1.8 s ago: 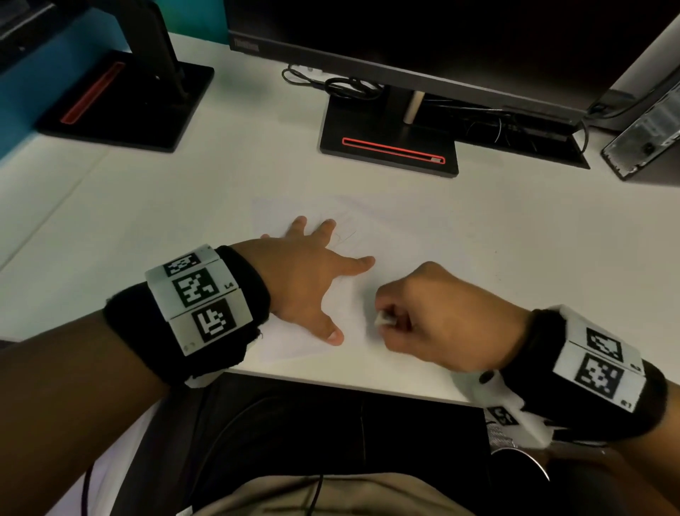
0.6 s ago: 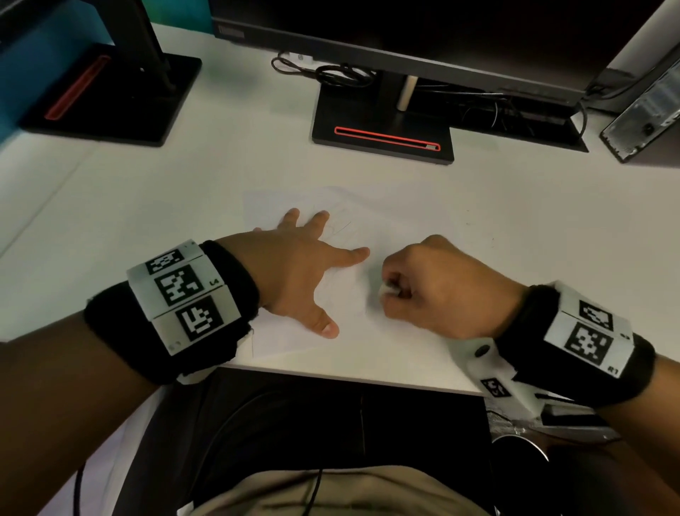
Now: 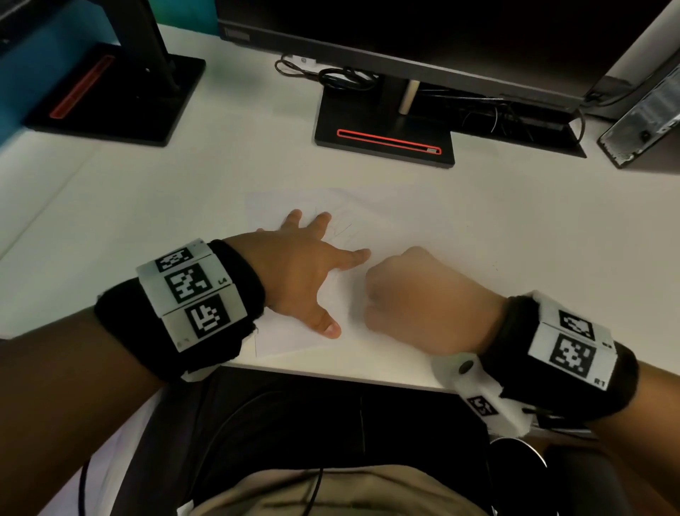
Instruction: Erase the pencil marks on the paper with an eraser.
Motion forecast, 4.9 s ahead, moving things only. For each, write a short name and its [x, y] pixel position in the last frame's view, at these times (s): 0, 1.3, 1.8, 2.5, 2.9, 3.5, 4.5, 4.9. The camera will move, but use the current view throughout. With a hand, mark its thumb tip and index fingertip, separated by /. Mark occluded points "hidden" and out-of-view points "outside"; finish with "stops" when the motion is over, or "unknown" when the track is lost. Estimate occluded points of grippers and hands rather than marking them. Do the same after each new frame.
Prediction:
small white eraser: hidden [389, 267] [362, 285] [368, 266] [349, 294] [358, 272] [363, 233] [348, 245]
left hand: [337, 336]/[368, 246] [337, 339]/[367, 248] [334, 338]/[346, 230] [331, 342]/[346, 234] [331, 342]/[346, 236] [331, 340]/[330, 228] stops
right hand: [364, 308]/[392, 310] [380, 271]/[409, 273] [361, 291]/[386, 289] [365, 271]/[390, 272] [347, 298]/[373, 299] [354, 279]/[375, 278] [356, 241]/[380, 244] [344, 251]/[373, 251]

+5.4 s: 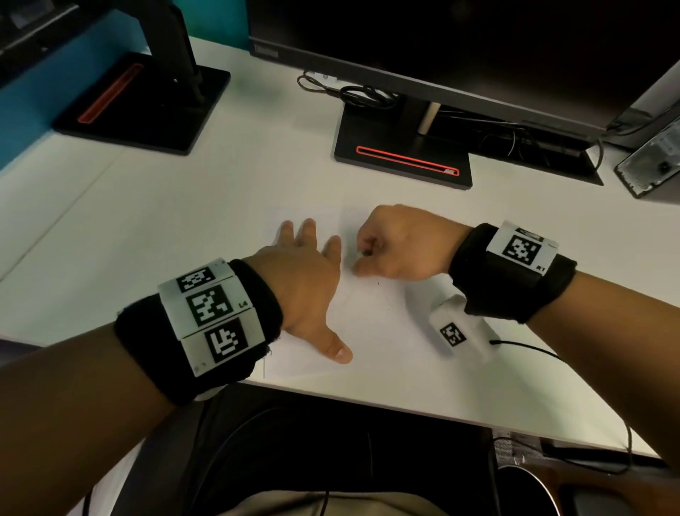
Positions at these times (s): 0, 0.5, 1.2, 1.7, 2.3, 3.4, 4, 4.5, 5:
right hand: [357, 261]/[387, 264] [381, 234]/[411, 243] [353, 250]/[381, 254] [370, 231]/[396, 241] [355, 235]/[383, 241] [371, 219]/[391, 231] [356, 220]/[378, 228] [365, 215]/[384, 225] [390, 218]/[406, 233]

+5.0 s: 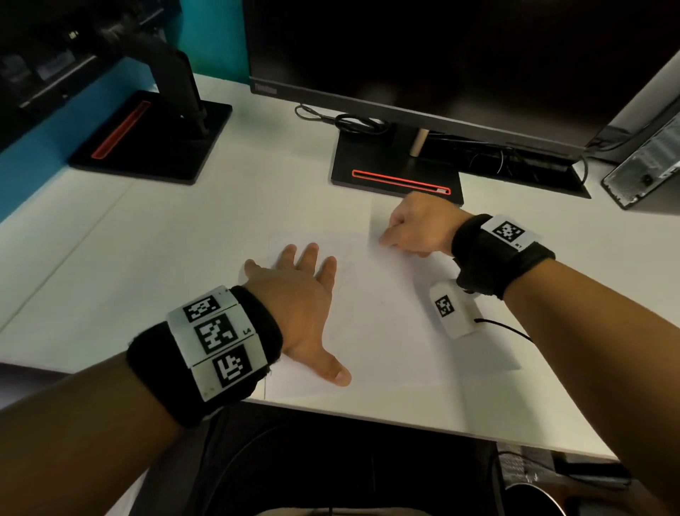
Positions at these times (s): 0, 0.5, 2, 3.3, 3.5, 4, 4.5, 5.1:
small white eraser: hidden [389, 318] [494, 270] [477, 231] [410, 275] [422, 276] [388, 285] hidden
white sheet of paper: [372, 312] [372, 312] [372, 312] [372, 312] [372, 312] [365, 332] [367, 328] [365, 326]
left hand: [345, 382]/[329, 259] [337, 393]/[330, 260] [334, 413]/[347, 270] [337, 377]/[333, 259] [338, 378]/[337, 262] [319, 393]/[324, 267] [333, 362]/[324, 283] [329, 359]/[315, 275]
right hand: [386, 238]/[402, 251] [388, 318]/[387, 324] [488, 265]/[481, 267] [472, 234]/[465, 235] [408, 268]/[383, 284] [424, 268]/[410, 292] [387, 279]/[394, 291] [354, 272]/[374, 292]

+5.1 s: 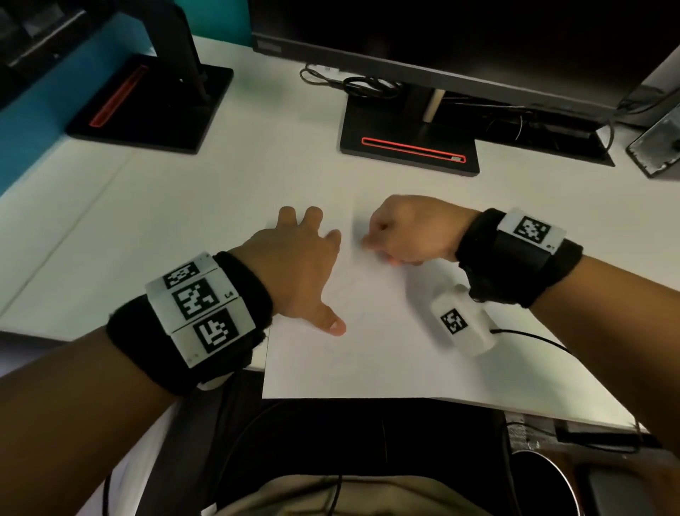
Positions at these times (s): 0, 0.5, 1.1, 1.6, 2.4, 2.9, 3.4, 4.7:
left hand: [340, 330]/[325, 247] [339, 330]/[327, 244] [340, 331]/[328, 243] [340, 330]/[330, 238] [341, 329]/[332, 237] [341, 329]/[333, 235] [341, 326]/[314, 239] [340, 327]/[322, 234]
right hand: [365, 243]/[385, 263] [368, 241]/[389, 260] [359, 245]/[382, 261] [361, 237]/[385, 253] [358, 235]/[383, 248] [353, 232]/[379, 244] [347, 235]/[373, 247] [325, 249]/[354, 259]

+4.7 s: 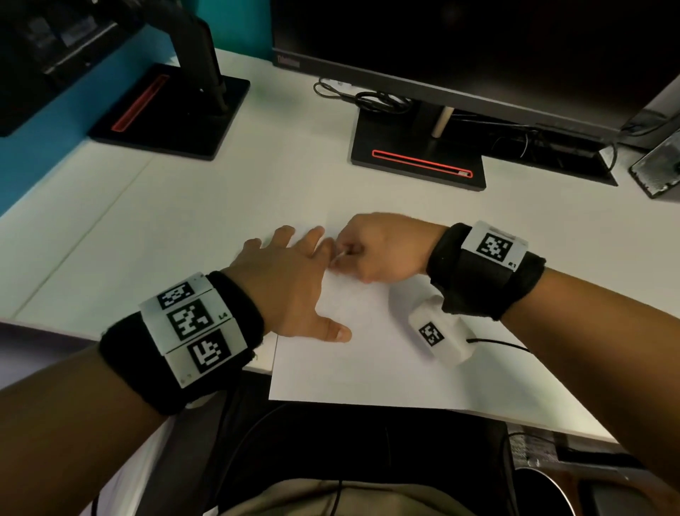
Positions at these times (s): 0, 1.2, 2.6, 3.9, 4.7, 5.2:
small white eraser: [338, 256] [332, 262] [362, 272] hidden hidden [346, 274]
right hand: [335, 257]/[363, 268] [325, 269]/[353, 279] [355, 267]/[383, 281] [356, 289]/[384, 298] [338, 284]/[366, 293] [337, 271]/[364, 282]

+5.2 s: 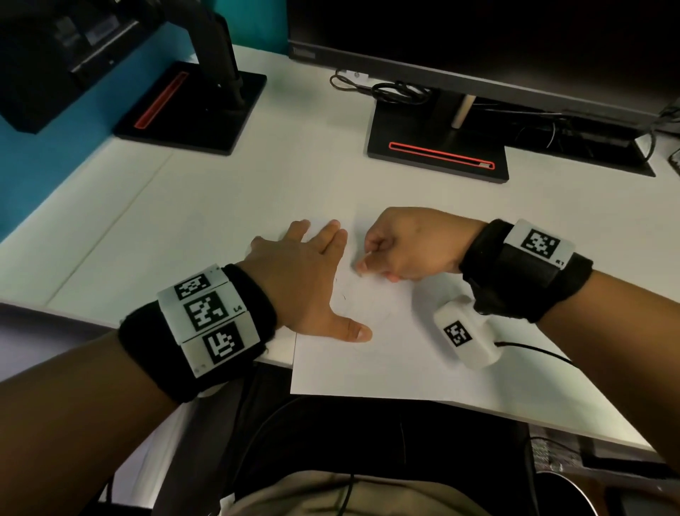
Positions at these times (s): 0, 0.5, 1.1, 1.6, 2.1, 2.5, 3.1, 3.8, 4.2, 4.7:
left hand: [368, 335]/[342, 233] [368, 336]/[345, 237] [350, 341]/[340, 233] [342, 343]/[323, 228] [344, 344]/[324, 229] [351, 342]/[322, 228] [355, 340]/[322, 227] [355, 340]/[322, 227] [359, 338]/[323, 228] [363, 336]/[323, 227]
right hand: [352, 265]/[379, 276] [337, 288]/[360, 298] [359, 264]/[387, 278] [333, 249]/[357, 265] [333, 260]/[363, 276] [352, 272]/[392, 291] [357, 280]/[398, 295] [368, 293]/[411, 305] [386, 276]/[427, 291] [401, 275]/[437, 286]

